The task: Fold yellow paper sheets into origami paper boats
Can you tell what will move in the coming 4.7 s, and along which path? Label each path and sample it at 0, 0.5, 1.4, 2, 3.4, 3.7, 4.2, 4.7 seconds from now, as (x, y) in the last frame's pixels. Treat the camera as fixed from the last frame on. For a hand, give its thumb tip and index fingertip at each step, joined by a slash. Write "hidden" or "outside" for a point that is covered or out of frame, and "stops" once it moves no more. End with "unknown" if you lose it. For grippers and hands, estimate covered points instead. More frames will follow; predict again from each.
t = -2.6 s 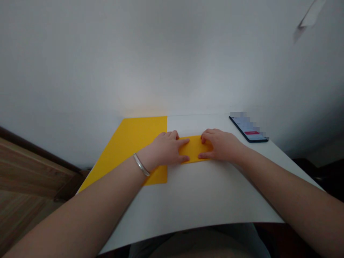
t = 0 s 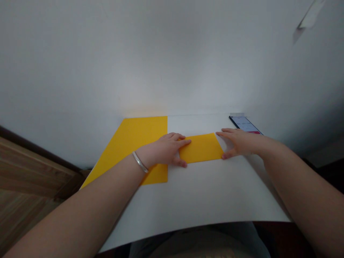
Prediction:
folded yellow paper sheet: (199, 148) (198, 147) (201, 130) (199, 132) (200, 130) stops
left hand: (186, 165)/(190, 141) (191, 164)/(188, 142) (199, 142)/(196, 141) (193, 141)/(190, 141) (196, 137)/(193, 137) (189, 135)/(188, 138) (179, 137)/(179, 138) (176, 123)/(181, 132)
right hand: (222, 157)/(217, 133) (213, 157)/(202, 136) (204, 141)/(206, 142) (211, 137)/(208, 137) (202, 137)/(202, 139) (207, 136)/(205, 138) (213, 132)/(213, 134) (212, 132)/(210, 134)

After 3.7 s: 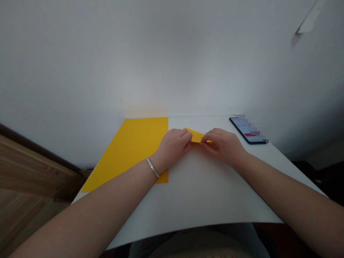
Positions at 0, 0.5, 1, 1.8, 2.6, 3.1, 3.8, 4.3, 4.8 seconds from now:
folded yellow paper sheet: (197, 137) (198, 137) (197, 135) (202, 138) (202, 138) (201, 140) (197, 136) (197, 142) (202, 149)
left hand: (189, 141)/(187, 144) (179, 143)/(179, 144) (177, 130)/(182, 138) (185, 150)/(190, 145) (195, 151)/(193, 149) (184, 143)/(184, 144) (183, 137)/(176, 118) (195, 154)/(197, 154) (197, 160)/(202, 156)
right hand: (205, 142)/(203, 144) (211, 139)/(210, 141) (209, 138)/(208, 140) (212, 137)/(208, 128) (213, 140)/(207, 138) (210, 143)/(205, 133) (205, 155)/(199, 157) (212, 160)/(208, 161) unknown

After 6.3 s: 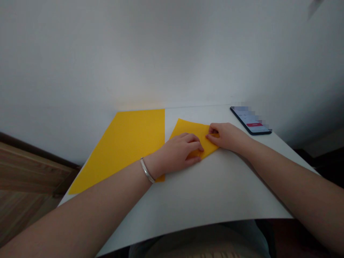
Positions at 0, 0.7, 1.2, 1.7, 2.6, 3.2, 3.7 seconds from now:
left hand: (200, 159)/(203, 152) (196, 150)/(202, 147) (198, 151)/(198, 145) (199, 152)/(198, 145) stops
right hand: (208, 136)/(210, 136) (207, 134)/(209, 135) (205, 132)/(206, 133) (205, 132)/(207, 133) (205, 132)/(208, 133) (205, 132)/(206, 132) (204, 141)/(203, 143)

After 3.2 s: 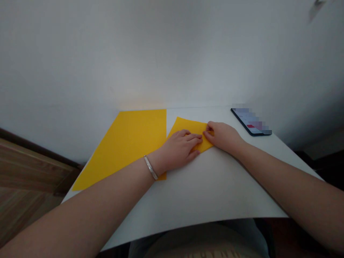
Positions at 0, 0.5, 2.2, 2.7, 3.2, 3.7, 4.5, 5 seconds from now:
folded yellow paper sheet: (195, 133) (195, 133) (194, 135) (195, 134) (196, 132) (193, 128) (203, 129) (201, 150)
left hand: (200, 152)/(203, 141) (199, 154)/(201, 144) (194, 156)/(200, 144) (199, 158)/(201, 143) (198, 149)/(195, 147) (187, 135)/(185, 138) (174, 123)/(172, 106) (191, 141)/(196, 134)
right hand: (206, 132)/(207, 133) (205, 141)/(204, 143) (227, 142)/(230, 144) (222, 137)/(224, 140) (204, 146)/(204, 146) (215, 127)/(213, 127) (216, 118)/(213, 121) (208, 133)/(207, 126)

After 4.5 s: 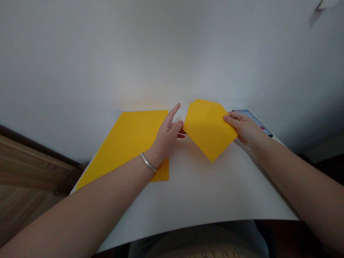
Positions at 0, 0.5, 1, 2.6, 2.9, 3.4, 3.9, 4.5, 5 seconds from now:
folded yellow paper sheet: (209, 128) (206, 149) (205, 146) (201, 140) stops
left hand: (181, 122)/(179, 106) (197, 140)/(202, 133) (196, 147)/(199, 133) (198, 151)/(198, 135) (203, 154)/(198, 135) (201, 155)/(198, 135) (202, 158)/(197, 133) (205, 158)/(201, 134) (204, 155)/(202, 135)
right hand: (222, 118)/(218, 120) (213, 133)/(212, 125) (219, 127)/(213, 122) (215, 143)/(220, 145) (213, 141)/(219, 143) (211, 140)/(219, 142) (210, 138)/(213, 138) (210, 137)/(206, 134) (209, 136)/(206, 135)

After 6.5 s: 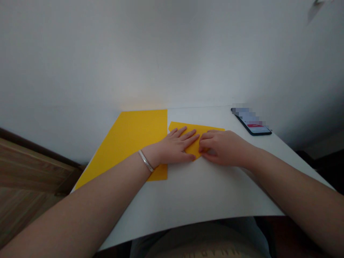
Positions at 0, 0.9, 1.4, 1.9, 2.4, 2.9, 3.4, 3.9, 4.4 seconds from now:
right hand: (204, 153)/(201, 152) (204, 138)/(207, 138) (203, 140)/(201, 140) (201, 155)/(197, 159) (202, 155)/(196, 160) (211, 150)/(206, 156) (204, 157)/(199, 162) (211, 149)/(211, 151) unknown

